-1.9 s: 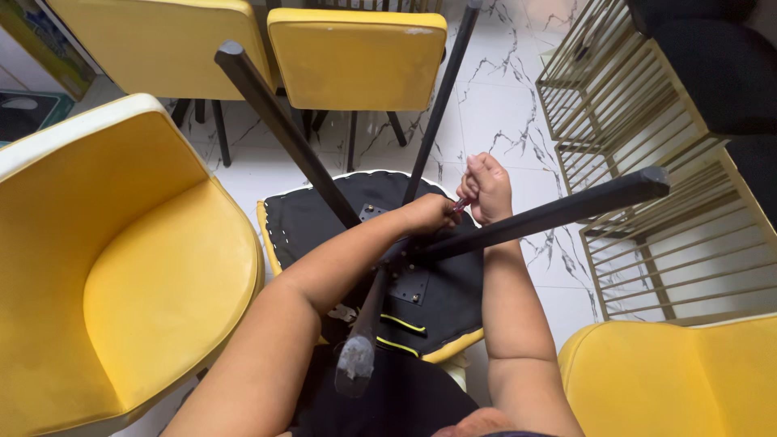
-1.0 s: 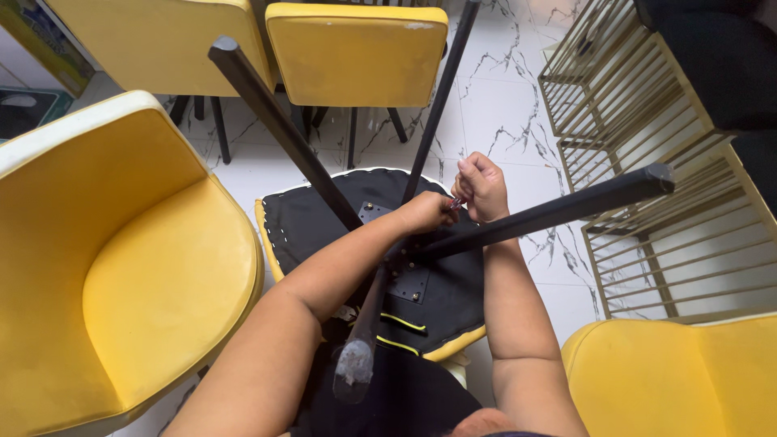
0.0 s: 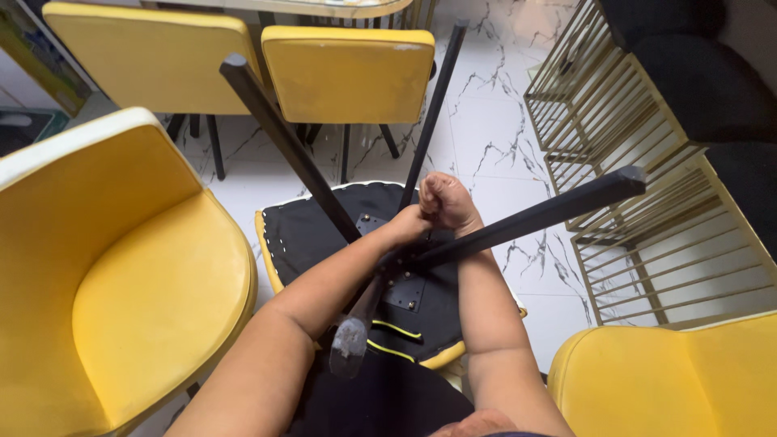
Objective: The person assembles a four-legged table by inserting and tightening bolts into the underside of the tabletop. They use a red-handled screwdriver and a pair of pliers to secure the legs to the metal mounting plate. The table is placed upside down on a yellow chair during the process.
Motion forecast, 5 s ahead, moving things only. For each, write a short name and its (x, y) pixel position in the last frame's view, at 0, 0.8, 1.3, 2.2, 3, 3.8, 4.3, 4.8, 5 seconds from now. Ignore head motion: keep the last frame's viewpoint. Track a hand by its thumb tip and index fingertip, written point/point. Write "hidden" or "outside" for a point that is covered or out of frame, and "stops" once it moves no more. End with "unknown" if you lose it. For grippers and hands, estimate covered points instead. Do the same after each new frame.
red-handled screwdriver: (430, 211) (449, 203) (445, 205) (441, 210) (443, 212) (445, 202) (437, 203) (451, 204) (450, 197)
left hand: (438, 225)/(440, 221) (446, 214)/(443, 204) (442, 215)/(448, 206) (446, 219)/(446, 208) (445, 223)/(451, 214) (445, 214)/(444, 206) (445, 215)/(447, 209) (447, 213)/(451, 206) (448, 211)/(445, 199)
right hand: (433, 176)/(433, 197) (465, 168)/(463, 174) (457, 163)/(453, 174) (455, 168)/(449, 180) (456, 173)/(446, 186) (456, 167)/(457, 171) (446, 164)/(443, 171) (462, 167)/(456, 171) (465, 170)/(462, 173)

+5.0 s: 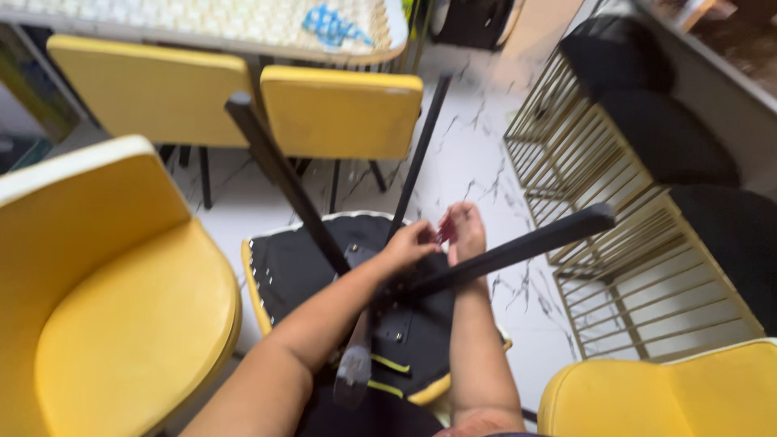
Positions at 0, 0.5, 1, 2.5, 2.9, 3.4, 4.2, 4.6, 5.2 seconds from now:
left hand: (440, 247)/(437, 236) (444, 249)/(442, 241) (444, 248)/(448, 243) (438, 251)/(444, 242) (438, 254)/(436, 240) (437, 251)/(428, 244) (435, 252)/(442, 245) (440, 265)/(441, 243) (430, 253)/(436, 245)
right hand: (456, 209)/(453, 213) (462, 209)/(458, 211) (460, 205)/(451, 211) (454, 197)/(441, 209) (442, 202)/(433, 211) (461, 204)/(443, 210) (458, 204)/(441, 216) stops

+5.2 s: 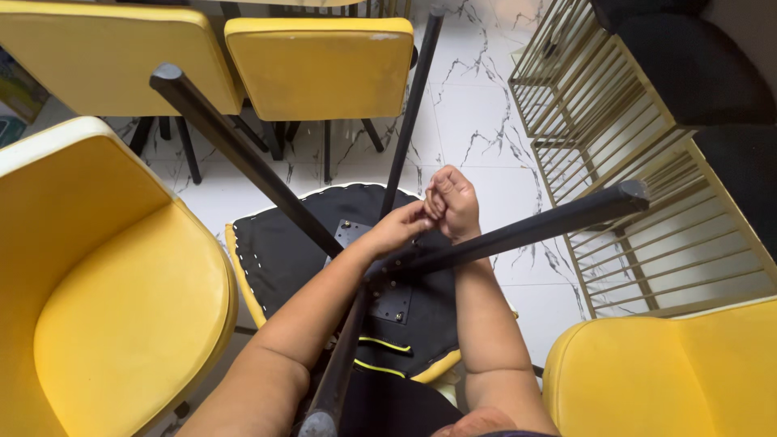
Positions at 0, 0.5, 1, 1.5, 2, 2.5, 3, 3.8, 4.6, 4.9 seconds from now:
red-handled screwdriver: (433, 215) (437, 213) (438, 215) (437, 218) (532, 285) (443, 317) (433, 339) (411, 337) stops
yellow and black pliers: (367, 352) (367, 352) (367, 352) (367, 352) (367, 352) (367, 352) (341, 360) (392, 242) (352, 243) (341, 251)
left hand: (429, 223)/(436, 215) (434, 221)/(439, 212) (438, 222)/(443, 214) (438, 230)/(445, 205) (387, 218)/(397, 203) (333, 326)/(338, 316) (314, 366)/(324, 337) (373, 269)/(364, 240) (343, 242)/(338, 217) (329, 247)/(321, 226)
right hand: (442, 174)/(434, 186) (447, 172)/(443, 175) (449, 168)/(439, 179) (451, 170)/(448, 178) (545, 230)/(550, 237) (394, 327)/(403, 325) (425, 330)/(428, 329) (400, 224)/(398, 195) (344, 233)/(339, 205) (333, 240)/(320, 217)

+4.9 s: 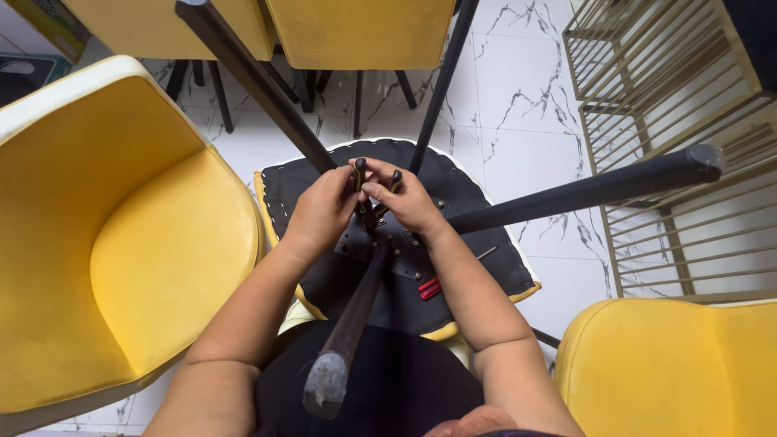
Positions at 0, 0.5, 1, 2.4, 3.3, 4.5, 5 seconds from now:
yellow and black pliers: (373, 198) (371, 202) (370, 196) (365, 205) (383, 199) (401, 184) (389, 185)
left hand: (361, 193)/(354, 171) (350, 192)/(350, 169) (354, 195)/(347, 169) (295, 113)/(289, 125) (304, 105)/(295, 119) stops
right hand: (365, 187)/(353, 162) (370, 194)/(358, 163) (365, 202)/(341, 166) (379, 207)/(346, 202) (391, 205)/(364, 181) (412, 190)/(393, 149) (392, 187)/(367, 154)

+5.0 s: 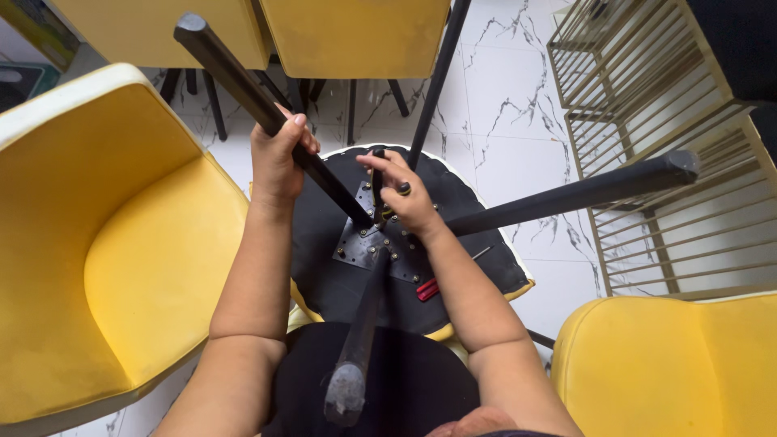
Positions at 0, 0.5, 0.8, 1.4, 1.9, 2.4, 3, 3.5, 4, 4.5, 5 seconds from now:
yellow and black pliers: (385, 192) (396, 196) (393, 191) (382, 202) (398, 185) (370, 183) (372, 183) (366, 190) (361, 190) (361, 191) (371, 191)
upturned chair with four black legs: (386, 234) (383, 237) (382, 238) (371, 242) (368, 247) (371, 247) (381, 241) stops
right hand: (388, 194)/(363, 162) (400, 190)/(385, 167) (391, 189)/(378, 149) (381, 205)/(360, 177) (404, 178)/(398, 130) (375, 187)/(344, 145) (373, 180)/(349, 154) (371, 195)/(338, 161) (365, 184)/(339, 171) (363, 185)/(332, 162) (376, 185)/(352, 165)

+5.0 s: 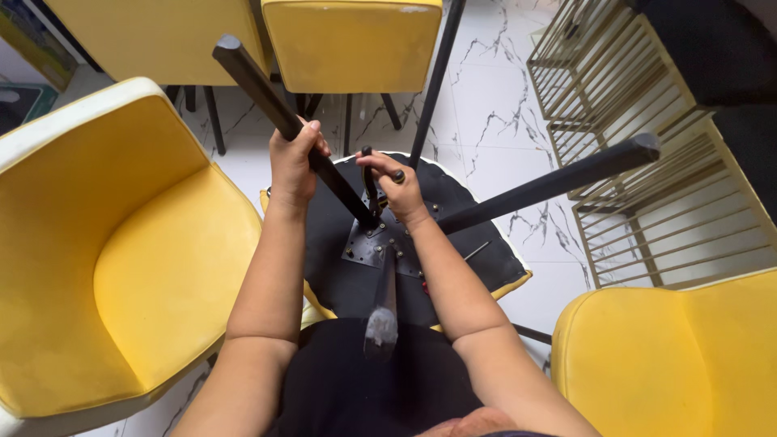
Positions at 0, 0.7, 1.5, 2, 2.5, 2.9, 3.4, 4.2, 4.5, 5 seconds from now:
yellow and black pliers: (376, 188) (371, 192) (370, 189) (363, 189) (372, 185) (366, 185) (376, 189) (376, 189) (385, 193) (406, 175)
right hand: (381, 182)/(359, 164) (375, 185)/(353, 170) (375, 181)/(355, 170) (356, 193)/(343, 140) (374, 182)/(352, 144) (362, 185)/(333, 151) (383, 189)/(364, 151) (383, 187)/(364, 150) (391, 194)/(385, 150) (407, 166)/(399, 133)

